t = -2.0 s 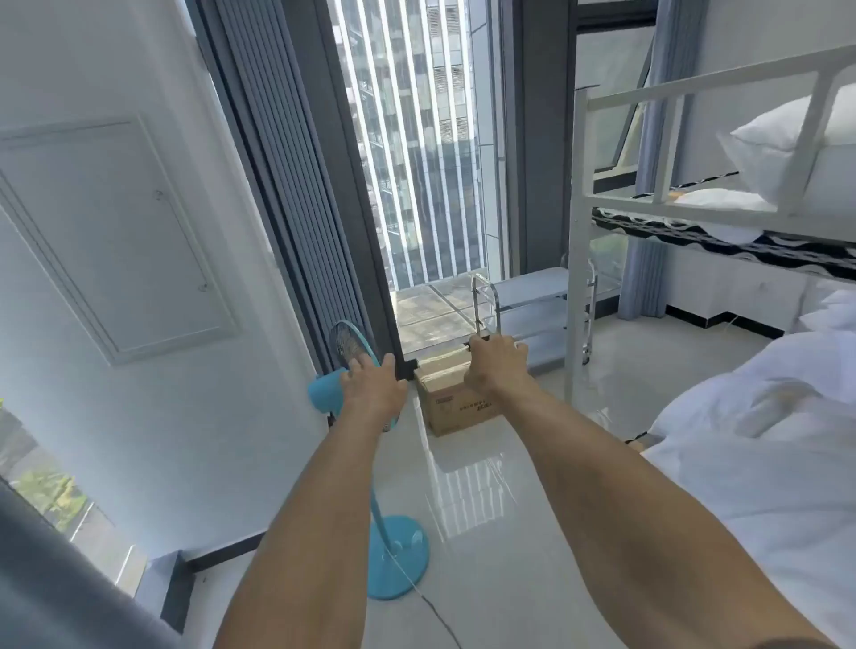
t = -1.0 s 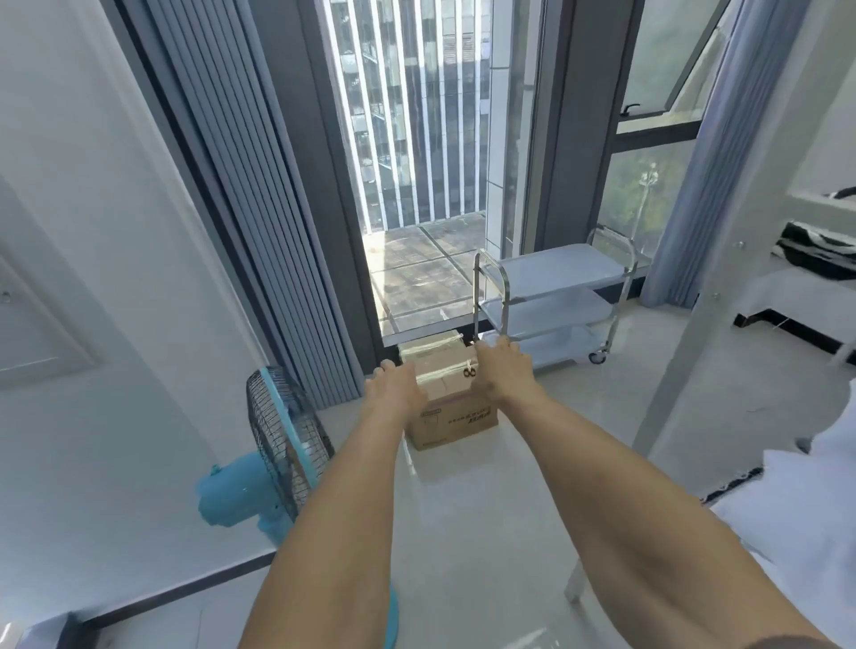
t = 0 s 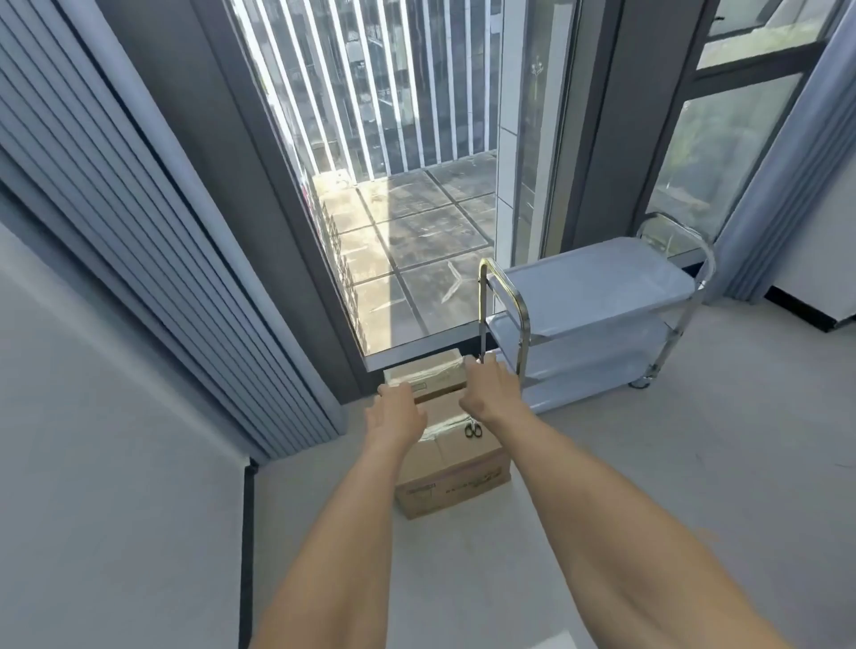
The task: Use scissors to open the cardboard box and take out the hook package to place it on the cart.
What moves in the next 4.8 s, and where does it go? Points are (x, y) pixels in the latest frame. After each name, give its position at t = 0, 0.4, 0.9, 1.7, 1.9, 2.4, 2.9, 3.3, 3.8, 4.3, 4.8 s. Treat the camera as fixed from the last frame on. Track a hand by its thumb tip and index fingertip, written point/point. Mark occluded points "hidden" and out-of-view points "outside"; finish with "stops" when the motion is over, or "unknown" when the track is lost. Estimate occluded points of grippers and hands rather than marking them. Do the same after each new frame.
black-handled scissors: (472, 427) (472, 427) hidden hidden hidden hidden hidden (429, 421) (421, 420) (410, 420) (395, 430)
left hand: (413, 407)/(405, 394) (409, 404)/(402, 400) (401, 384)/(397, 385) (409, 439)/(400, 427) (410, 447)/(402, 435) (411, 440)/(401, 431) (417, 431)/(415, 436) (420, 423)/(425, 423) (403, 415)/(406, 418) (398, 414)/(404, 417) (381, 462)/(383, 473)
right hand: (476, 391)/(472, 367) (459, 379)/(459, 370) (438, 368)/(435, 364) (460, 422)/(458, 413) (460, 425)/(458, 414) (461, 427)/(460, 416) (440, 420)/(433, 410) (429, 412)/(424, 408) (428, 417)/(421, 410) (416, 420)/(415, 419) (403, 424)/(405, 428)

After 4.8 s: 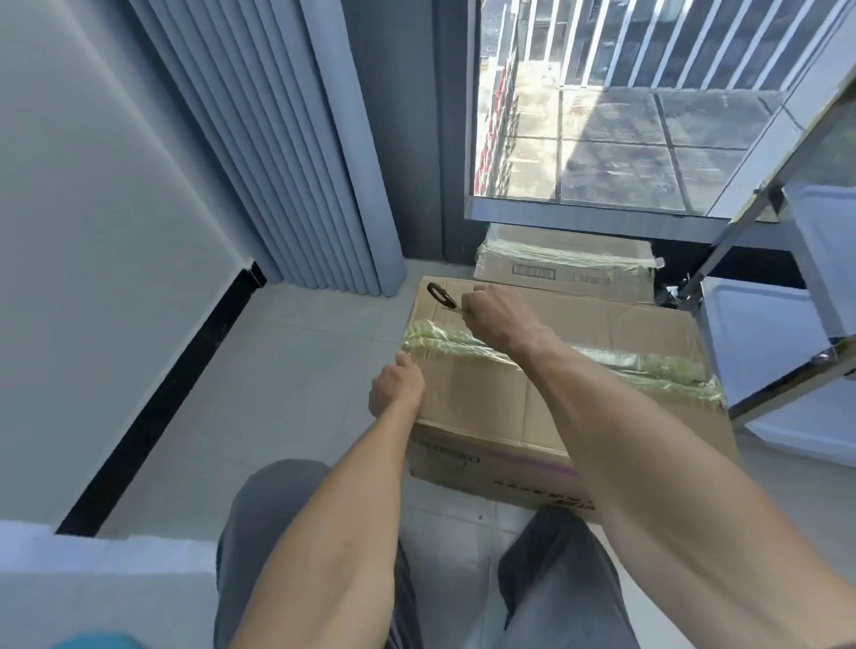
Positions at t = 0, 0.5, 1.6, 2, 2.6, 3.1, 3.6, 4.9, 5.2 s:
black-handled scissors: (451, 301) (414, 323) (607, 357) (626, 358) (628, 361) (741, 368) (738, 376) (727, 385) (698, 377)
left hand: (394, 357)/(392, 380) (399, 343)/(401, 378) (460, 347)/(446, 327) (531, 372)/(528, 367) (569, 349)/(544, 366) (565, 345)/(539, 371) (569, 346)/(539, 377) (590, 360)/(580, 363) (636, 372)/(636, 386)
right hand: (476, 304)/(477, 314) (439, 319)/(439, 327) (599, 357)/(594, 357) (641, 345)/(637, 363) (646, 343)/(637, 346) (752, 374)/(733, 370) (756, 387)/(750, 385) (728, 382)/(731, 373) (690, 360)/(738, 376)

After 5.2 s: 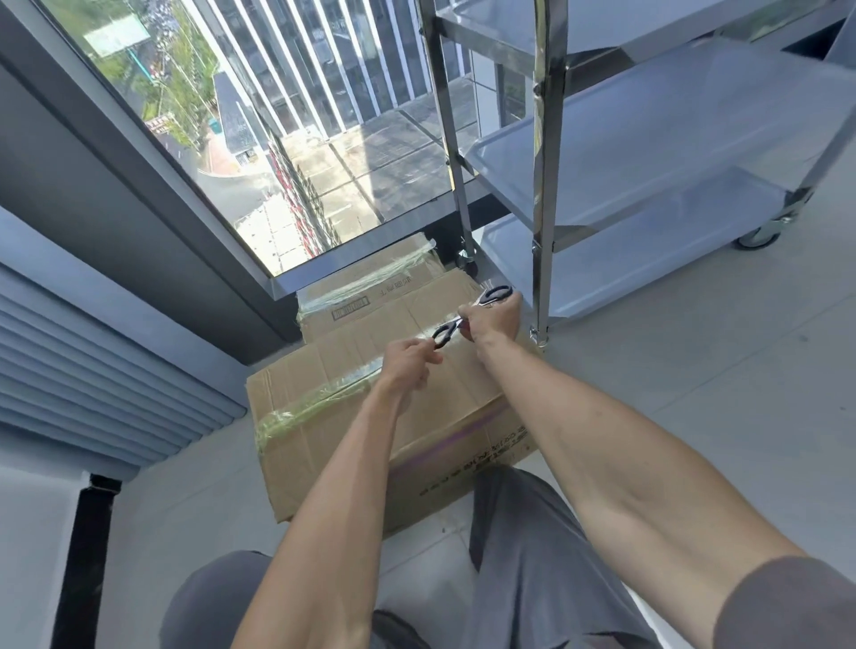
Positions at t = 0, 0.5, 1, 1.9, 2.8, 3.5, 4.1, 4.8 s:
black-handled scissors: (469, 314) (429, 328) (437, 341) (472, 311) (500, 321) (492, 313) (534, 330) (530, 325)
left hand: (430, 340)/(437, 350) (403, 351)/(405, 353) (414, 359)/(408, 354) (394, 343)/(406, 327) (397, 342)/(402, 326) (394, 342)/(399, 332) (417, 357)/(410, 366) (420, 341)/(413, 351)
right hand: (457, 307)/(496, 295) (466, 337)/(470, 333) (465, 348)/(459, 360) (467, 320)/(470, 319) (509, 335)/(511, 332) (508, 317)/(502, 321) (535, 338)/(546, 337) (554, 336)/(542, 332)

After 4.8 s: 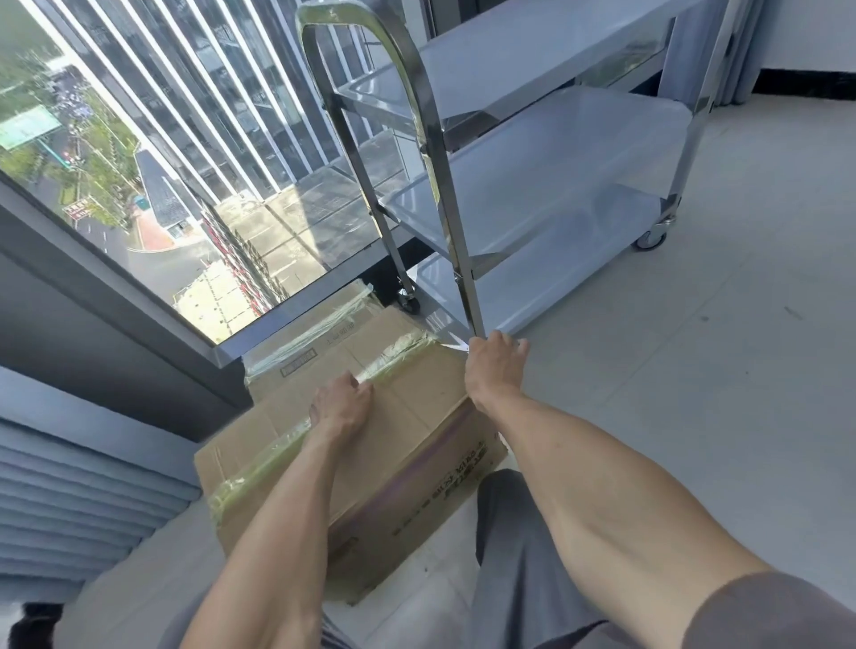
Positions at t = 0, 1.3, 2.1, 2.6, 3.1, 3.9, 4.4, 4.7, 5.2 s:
black-handled scissors: (461, 348) (441, 334) (250, 447) (250, 428) (228, 466) (245, 535) (205, 542) (206, 534) (171, 482)
large cardboard box: (358, 442) (358, 442) (358, 442) (353, 431) (338, 466) (353, 469) stops
left hand: (364, 381)/(359, 392) (326, 410)/(312, 405) (233, 525)/(217, 492) (238, 502)/(240, 489) (257, 574)/(246, 594) (88, 623)/(83, 626) (172, 614)/(157, 615) (112, 594)/(81, 596) (125, 604)/(94, 604)
right hand: (484, 354)/(474, 352) (447, 341)/(453, 322) (268, 453)/(270, 441) (256, 431)/(264, 420) (242, 460)/(247, 460) (253, 541)/(263, 527) (210, 551)/(227, 526) (225, 541)/(228, 538) (186, 492)/(189, 485)

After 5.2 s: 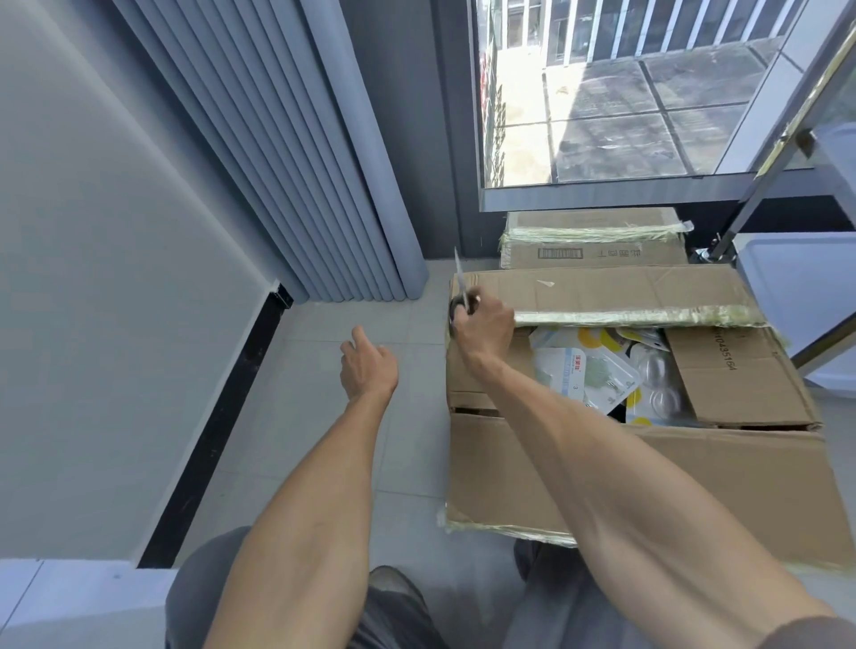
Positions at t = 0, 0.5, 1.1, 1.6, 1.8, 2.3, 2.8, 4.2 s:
black-handled scissors: (463, 290) (593, 259) (588, 215) (598, 240) (597, 225) (611, 246) (611, 246) hidden
large cardboard box: (629, 408) (629, 408) (629, 408) (629, 408) (629, 408) (629, 408) (626, 415) (620, 383)
left hand: (374, 348)/(355, 331) (484, 302)/(483, 297) (579, 236)/(579, 240) (547, 267)/(533, 247) (538, 258)/(529, 247) (541, 234)/(542, 235) (535, 356)/(533, 362) (532, 302)/(522, 263)
right hand: (461, 305)/(464, 301) (592, 268)/(590, 278) (599, 229)/(590, 235) (610, 243)/(610, 246) (606, 244)/(602, 242) (579, 129)/(562, 120) (594, 343)/(597, 345) (710, 318)/(697, 306)

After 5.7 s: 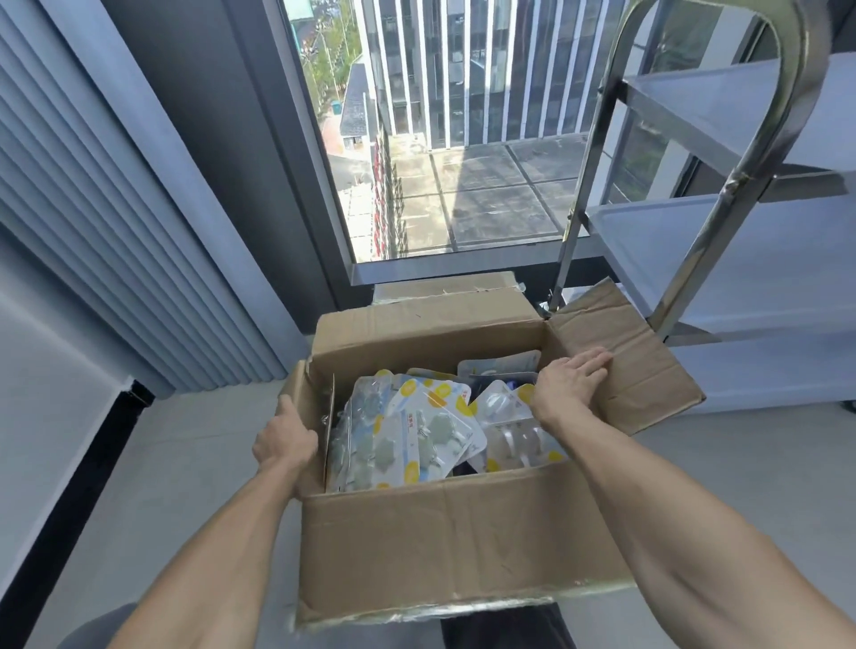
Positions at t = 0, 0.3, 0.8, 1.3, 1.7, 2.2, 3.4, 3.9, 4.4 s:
large cardboard box: (455, 455) (436, 461) (439, 426) stops
white and yellow hook package: (388, 451) (388, 451) (388, 451) (389, 456) (399, 442) (372, 410) (377, 246) outside outside
white and yellow hook package: (445, 435) (445, 435) (445, 435) (437, 431) (445, 392) (457, 403) (490, 280) outside outside
left hand: (301, 434)/(288, 415) (324, 408)/(317, 370) (374, 435)/(365, 435) (377, 457)/(360, 461) (375, 451)/(374, 444) (368, 424)/(363, 431) (378, 272)/(365, 295) outside outside
right hand: (559, 380)/(579, 363) (495, 403)/(496, 386) (432, 416)/(437, 419) (426, 433)/(429, 432) (463, 414)/(460, 410) (470, 400)/(474, 403) (509, 273)/(511, 278) unknown

